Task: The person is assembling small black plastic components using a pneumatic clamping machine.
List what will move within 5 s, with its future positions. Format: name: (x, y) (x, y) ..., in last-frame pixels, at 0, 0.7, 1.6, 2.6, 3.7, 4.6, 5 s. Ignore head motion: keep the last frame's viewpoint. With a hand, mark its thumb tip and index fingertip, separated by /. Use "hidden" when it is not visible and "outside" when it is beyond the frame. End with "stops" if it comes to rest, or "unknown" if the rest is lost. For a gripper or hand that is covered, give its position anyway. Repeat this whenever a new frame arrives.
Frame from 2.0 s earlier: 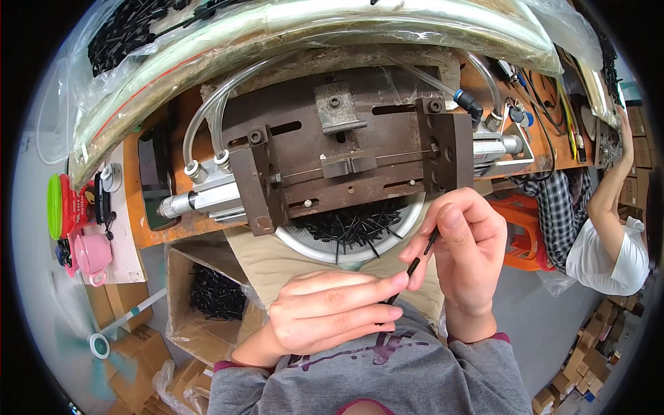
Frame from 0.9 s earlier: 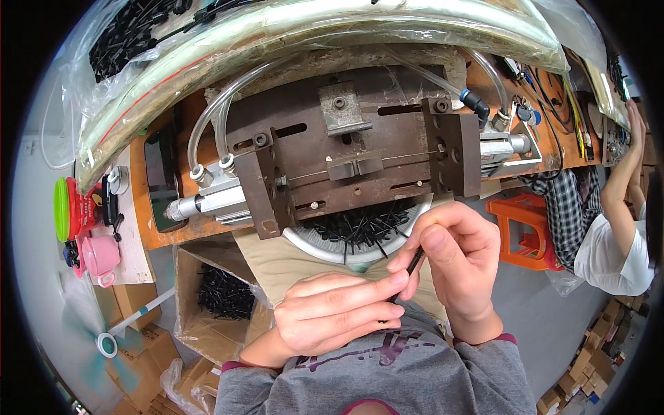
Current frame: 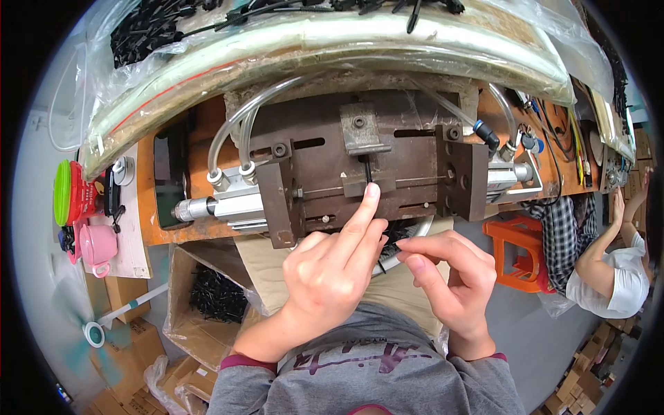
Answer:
bunch of black plastic stems: hidden hidden outside (442, 202) (497, 240) (488, 235) (470, 252)
left hand: (371, 244)/(376, 225) (380, 272)/(376, 258) (389, 310)/(391, 274) (368, 270)/(366, 226) (372, 245)/(373, 226) stops
right hand: (406, 257)/(405, 240) (439, 6)/outside outside (460, 165)/(438, 166) (517, 238)/(505, 221) (461, 242)/(487, 227) (442, 262)/(454, 245)

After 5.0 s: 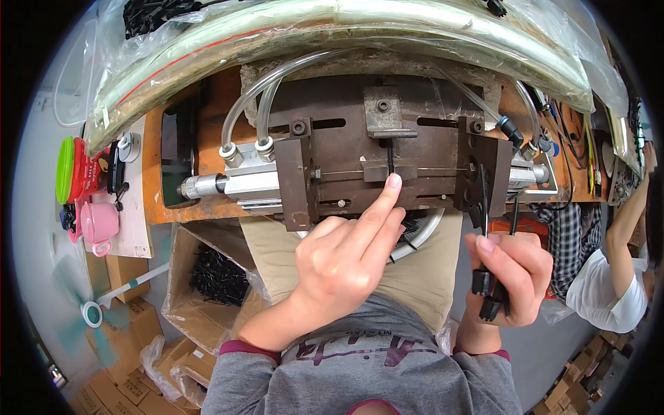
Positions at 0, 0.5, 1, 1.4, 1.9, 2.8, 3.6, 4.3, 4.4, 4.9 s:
bunch of black plastic stems: (490, 249) (447, 240) (478, 245) (490, 244) hidden hidden hidden hidden hidden hidden
black plastic applicator stem: (391, 168) (392, 193) hidden hidden hidden hidden hidden hidden hidden hidden
black plastic applicator stem: hidden hidden (391, 167) (391, 167) (392, 195) hidden hidden hidden hidden hidden
black plastic applicator stem: hidden hidden hidden (477, 241) (441, 289) (391, 168) hidden hidden hidden hidden
black plastic applicator stem: hidden hidden hidden hidden (507, 233) (454, 225) (391, 171) (381, 195) hidden hidden
left hand: (389, 233)/(391, 216) (420, 294)/(424, 268) (389, 235)/(392, 213) (387, 237)/(390, 213) (405, 335)/(421, 306) (387, 232)/(390, 216) (380, 306)/(381, 279) (384, 312)/(380, 289) stops
right hand: (459, 257)/(475, 241) (426, 266)/(431, 240) (446, 239)/(471, 229) (467, 249)/(485, 234) (499, 235)/(489, 220) (417, 286)/(439, 260) (399, 240)/(401, 224) (430, 57)/(437, 41) outside outside

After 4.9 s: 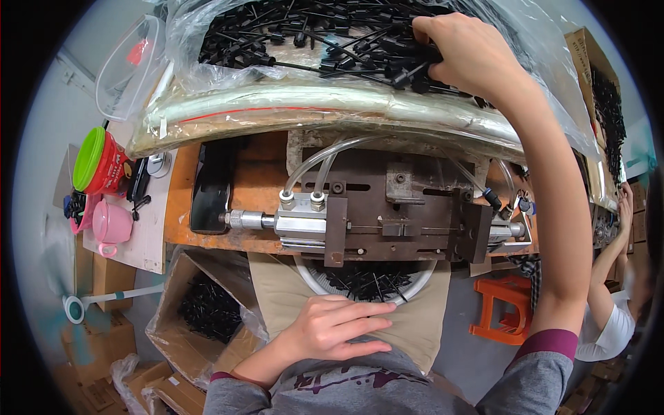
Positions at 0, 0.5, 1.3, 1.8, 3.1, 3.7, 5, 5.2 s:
bunch of black plastic stems: (427, 54) (482, 28) (516, 234) (506, 258) hidden hidden hidden hidden
black plastic applicator stem: hidden hidden (447, 235) (395, 235) hidden hidden hidden hidden
black plastic applicator stem: hidden hidden hidden hidden (418, 276) (398, 227) hidden hidden
black plastic applicator stem: hidden hidden hidden hidden (450, 290) (455, 280) (399, 226) (400, 225)
left hand: (385, 344)/(382, 324) (388, 348)/(388, 324) (395, 264)/(405, 192) (387, 285)/(396, 271) (412, 320)/(416, 297) (391, 278)/(396, 262) (389, 279)/(396, 262) (392, 284)/(398, 269)
right hand: (443, 61)/(425, 36) (464, 38)/(469, 40) (556, 208)/(528, 235) (521, 254)/(485, 249) (425, 284)/(433, 268) (428, 292)/(446, 279) (423, 284)/(426, 276) (423, 286)/(427, 279)

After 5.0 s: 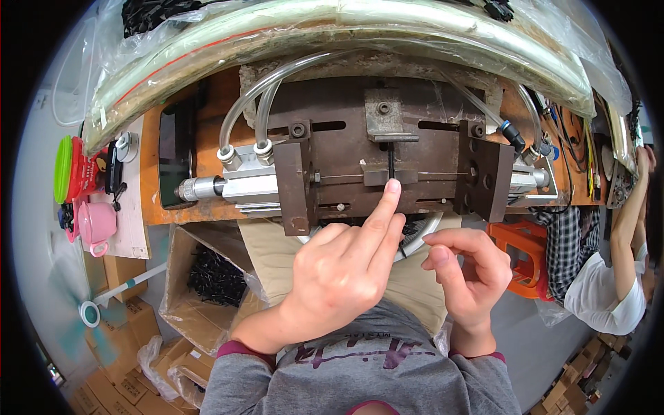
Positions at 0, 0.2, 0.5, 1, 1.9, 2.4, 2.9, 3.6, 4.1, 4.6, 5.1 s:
black plastic applicator stem: hidden hidden hidden hidden hidden hidden (547, 67) (404, 243) (395, 177) (395, 170) (392, 170)
black plastic applicator stem: hidden hidden hidden hidden hidden hidden (583, 81) (415, 262) (468, 252) (466, 234) (426, 219)
left hand: (384, 239)/(391, 219) (387, 246)/(393, 229) outside unknown
right hand: (426, 247)/(430, 238) (426, 250)/(431, 242) (444, 234)/(449, 222) (473, 117)/(479, 109) outside outside (519, 72)/(516, 53) (408, 255)/(397, 232) (434, 244)/(454, 209) (418, 264)/(452, 236) (416, 262)/(424, 250)

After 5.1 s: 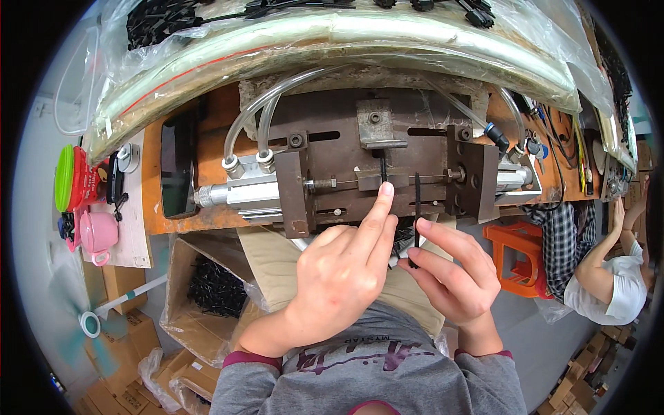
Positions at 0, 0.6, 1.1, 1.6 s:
black plastic applicator stem: (417, 220) (383, 174) (383, 203) hidden
left hand: (376, 242)/(383, 221) (364, 299)/(374, 275) (374, 298)/(382, 268) (372, 297)/(377, 273)
right hand: (411, 262)/(417, 249) (389, 233)/(390, 222) (397, 170)/(410, 142) outside

